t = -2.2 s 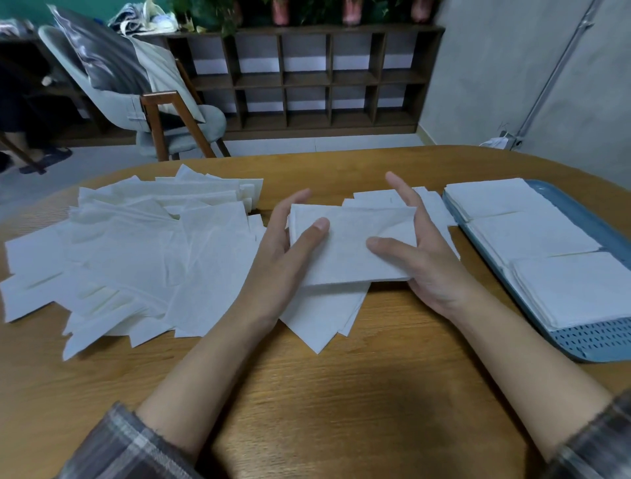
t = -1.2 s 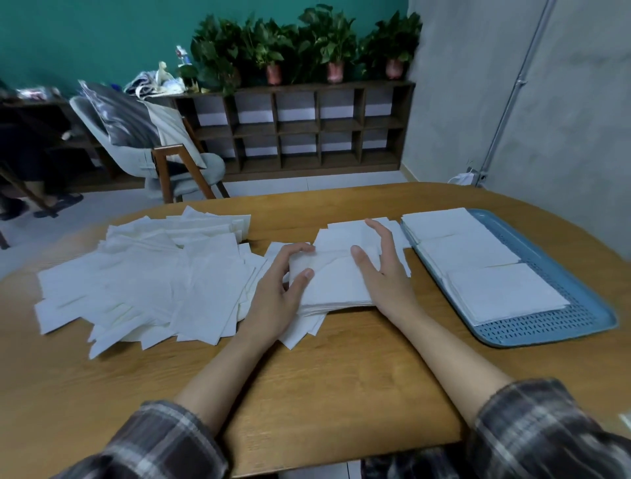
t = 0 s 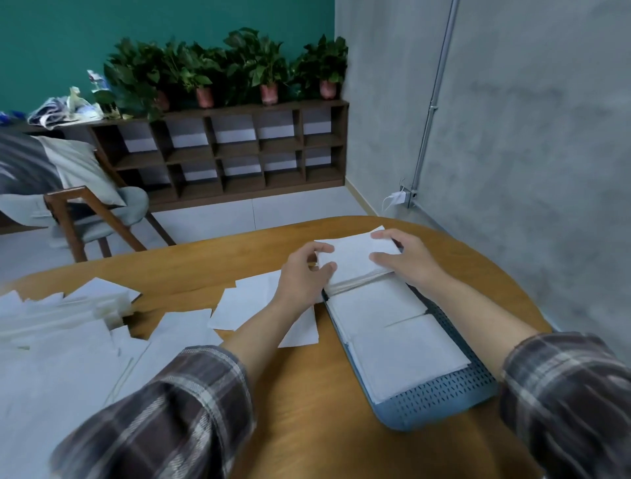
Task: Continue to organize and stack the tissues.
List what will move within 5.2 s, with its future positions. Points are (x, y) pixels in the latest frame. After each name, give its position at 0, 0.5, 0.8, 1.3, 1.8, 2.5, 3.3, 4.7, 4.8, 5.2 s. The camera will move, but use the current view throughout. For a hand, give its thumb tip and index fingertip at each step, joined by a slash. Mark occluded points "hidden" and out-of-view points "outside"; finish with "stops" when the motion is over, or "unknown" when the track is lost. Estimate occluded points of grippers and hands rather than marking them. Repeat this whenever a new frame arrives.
stack of white tissues: (357, 258) (355, 264) (355, 265) (350, 272) stops
stack of white tissues: hidden hidden hidden hidden hidden (238, 350) (226, 346) (198, 335) (205, 331) (214, 332)
left hand: (334, 260)/(333, 247) (334, 265)/(333, 256) (341, 263)/(334, 248) (352, 278)/(339, 252) (305, 302)/(298, 279) (245, 380)/(238, 349) (187, 342)/(204, 334) (135, 320)/(144, 330) (148, 323)/(157, 316) (171, 332)/(180, 318)
right hand: (371, 255)/(370, 237) (372, 257)/(369, 244) (371, 261)/(360, 236) (367, 271)/(360, 249) (351, 275)/(346, 256) (275, 355)/(260, 321) (243, 326)/(239, 331) (228, 336)/(229, 312) (238, 325)/(236, 306) (251, 321)/(238, 309)

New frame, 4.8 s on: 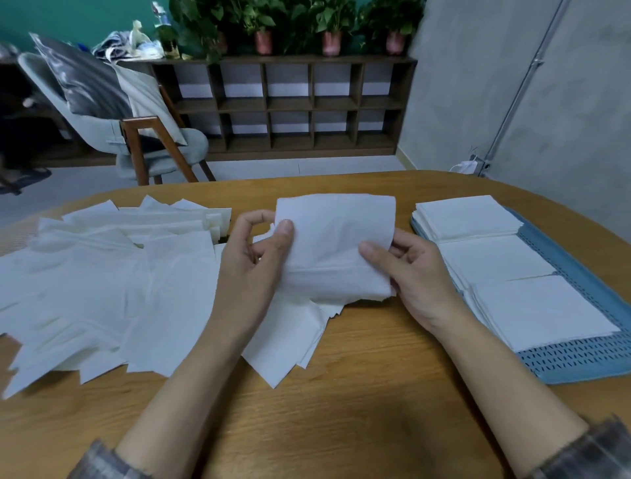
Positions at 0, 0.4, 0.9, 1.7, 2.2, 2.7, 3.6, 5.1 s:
stack of white tissues: (334, 247) (337, 251) (332, 274) (337, 281) (367, 258) (376, 244) (385, 271) (351, 273)
white tissue: hidden hidden hidden hidden hidden (325, 296) (332, 251) (344, 280)
left hand: (289, 224)/(287, 224) (294, 245)/(304, 232) (292, 250)/(304, 256) (301, 236)/(316, 242) (325, 275)/(317, 240) (332, 291)/(330, 296) (316, 252)/(308, 232) (328, 269)/(320, 241)
right hand: (367, 246)/(360, 229) (373, 247)/(365, 230) (393, 245)/(369, 249) (360, 259)/(355, 254) (382, 245)/(375, 234) (393, 242)/(381, 222) (376, 245)/(366, 238) (358, 270)/(347, 258)

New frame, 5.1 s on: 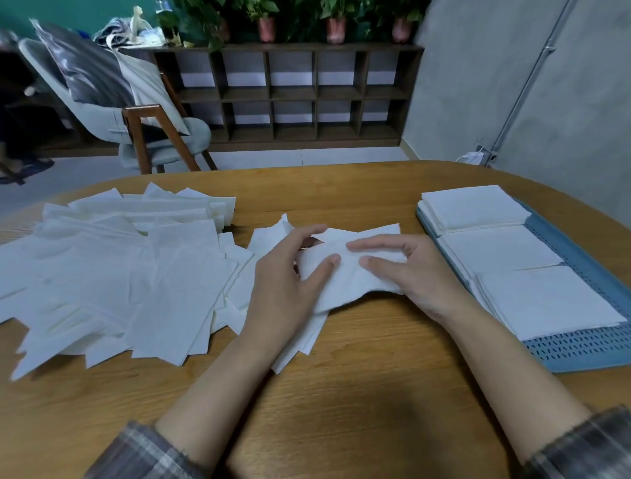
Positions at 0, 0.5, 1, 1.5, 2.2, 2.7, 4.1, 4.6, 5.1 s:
stack of white tissues: (357, 262) (379, 238) (377, 232) (365, 237) (362, 236) (350, 262) (373, 232) (373, 247) (385, 257)
white tissue: hidden (334, 281) (338, 267) (351, 267) (351, 272) (352, 270) hidden hidden hidden
white tissue: hidden hidden hidden hidden hidden hidden (343, 274) (344, 270) (340, 240)
left hand: (334, 257)/(326, 229) (336, 288)/(336, 288) (330, 264)/(335, 273) (341, 253)/(342, 256) (332, 257)/(326, 247) (319, 250)/(328, 245) (332, 269)/(335, 276) (341, 258)/(337, 248) (321, 243)/(315, 223)
right hand: (364, 259)/(352, 247) (398, 238)/(383, 216) (392, 235)/(378, 213) (356, 254)/(357, 251) (369, 242)/(364, 240) (356, 254)/(363, 202) (387, 238)/(377, 212) (353, 258)/(357, 255) (386, 231)/(382, 224)

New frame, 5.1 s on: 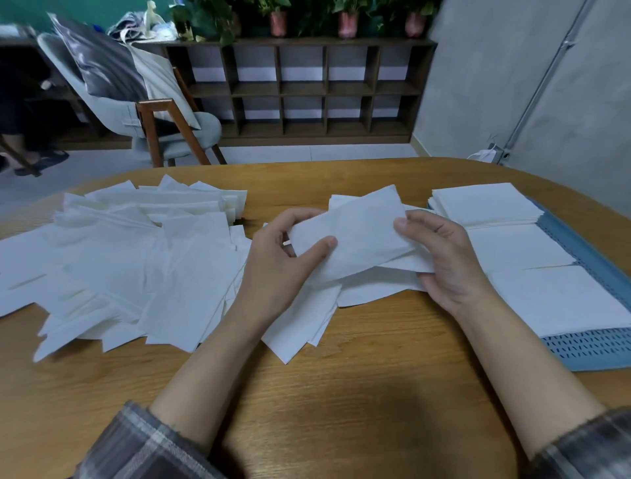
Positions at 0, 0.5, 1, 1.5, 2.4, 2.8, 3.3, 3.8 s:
stack of white tissues: (394, 252) (354, 256) (358, 259) (359, 253) (381, 233) (366, 235) (357, 256) (362, 255)
white tissue: (350, 234) (354, 252) hidden hidden hidden hidden hidden hidden
white tissue: hidden hidden hidden hidden (374, 278) (366, 256) (357, 256) hidden
left hand: (331, 237)/(326, 217) (336, 244)/(321, 221) (341, 250)/(328, 222) (339, 242)/(330, 215) (361, 290)/(363, 292) (326, 234)/(333, 232) (332, 239)/(322, 214) (335, 239)/(324, 220)
right hand: (396, 226)/(392, 220) (369, 247)/(374, 198) (365, 248)/(377, 194) (368, 244)/(386, 186) (400, 235)/(385, 213) (395, 210)/(370, 231) (369, 243)/(369, 213) (371, 242)/(380, 192)

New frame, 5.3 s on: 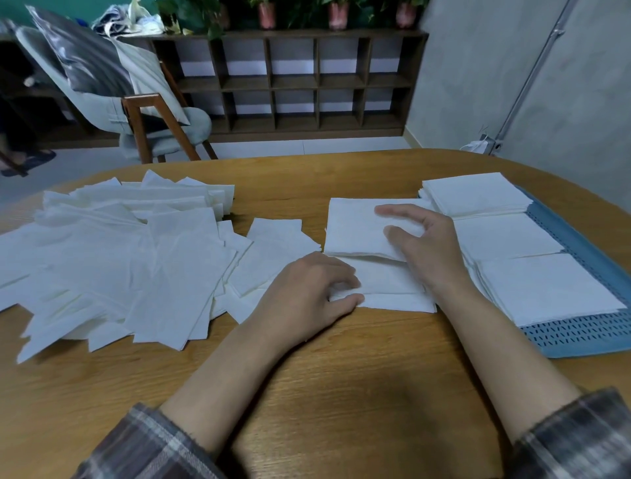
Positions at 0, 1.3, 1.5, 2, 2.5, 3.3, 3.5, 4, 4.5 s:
stack of white tissues: (373, 227) (354, 242) (355, 242) (351, 236) (375, 227) (373, 227) (370, 229) (365, 226) (347, 241)
white tissue: (375, 277) (354, 240) (354, 240) hidden hidden hidden hidden hidden hidden
white tissue: hidden (381, 296) (381, 296) (381, 296) (381, 296) (361, 297) (356, 299) (357, 297) (342, 246)
left hand: (362, 292)/(358, 285) (320, 237)/(329, 232) (321, 238)/(329, 233) (334, 239)/(315, 193) (355, 282)/(347, 262) (331, 265)/(342, 243) (331, 275)/(342, 254) (336, 270)/(343, 266) (315, 226)/(310, 216)
right hand: (389, 227)/(376, 207) (365, 235)/(361, 208) (365, 233)/(361, 201) (362, 229)/(370, 187) (393, 230)/(379, 209) (390, 226)/(380, 208) (387, 226)/(376, 209) (388, 222)/(373, 202) (365, 229)/(359, 218)

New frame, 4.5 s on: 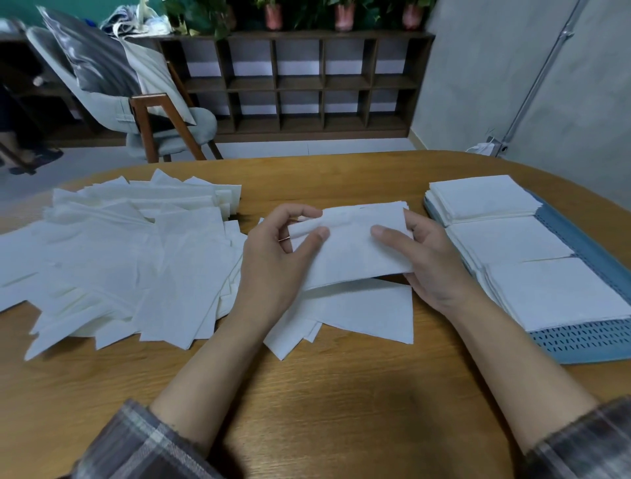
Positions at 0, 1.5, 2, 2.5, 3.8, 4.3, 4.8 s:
stack of white tissues: (355, 242) (356, 240) (378, 226) (351, 244) (354, 242) (337, 242) (345, 243)
white tissue: (367, 310) (367, 310) (366, 307) (349, 263) (354, 240) hidden hidden
left hand: (323, 227)/(318, 216) (320, 227)/(312, 198) (350, 286)/(353, 281) (324, 231)/(322, 218) (325, 221)/(312, 203) (327, 232)/(305, 196) (327, 232)/(311, 188)
right hand: (373, 230)/(366, 219) (372, 240)/(365, 221) (399, 226)/(386, 206) (366, 234)/(359, 230) (368, 233)/(376, 184) (363, 241)/(380, 188) (366, 246)/(349, 225)

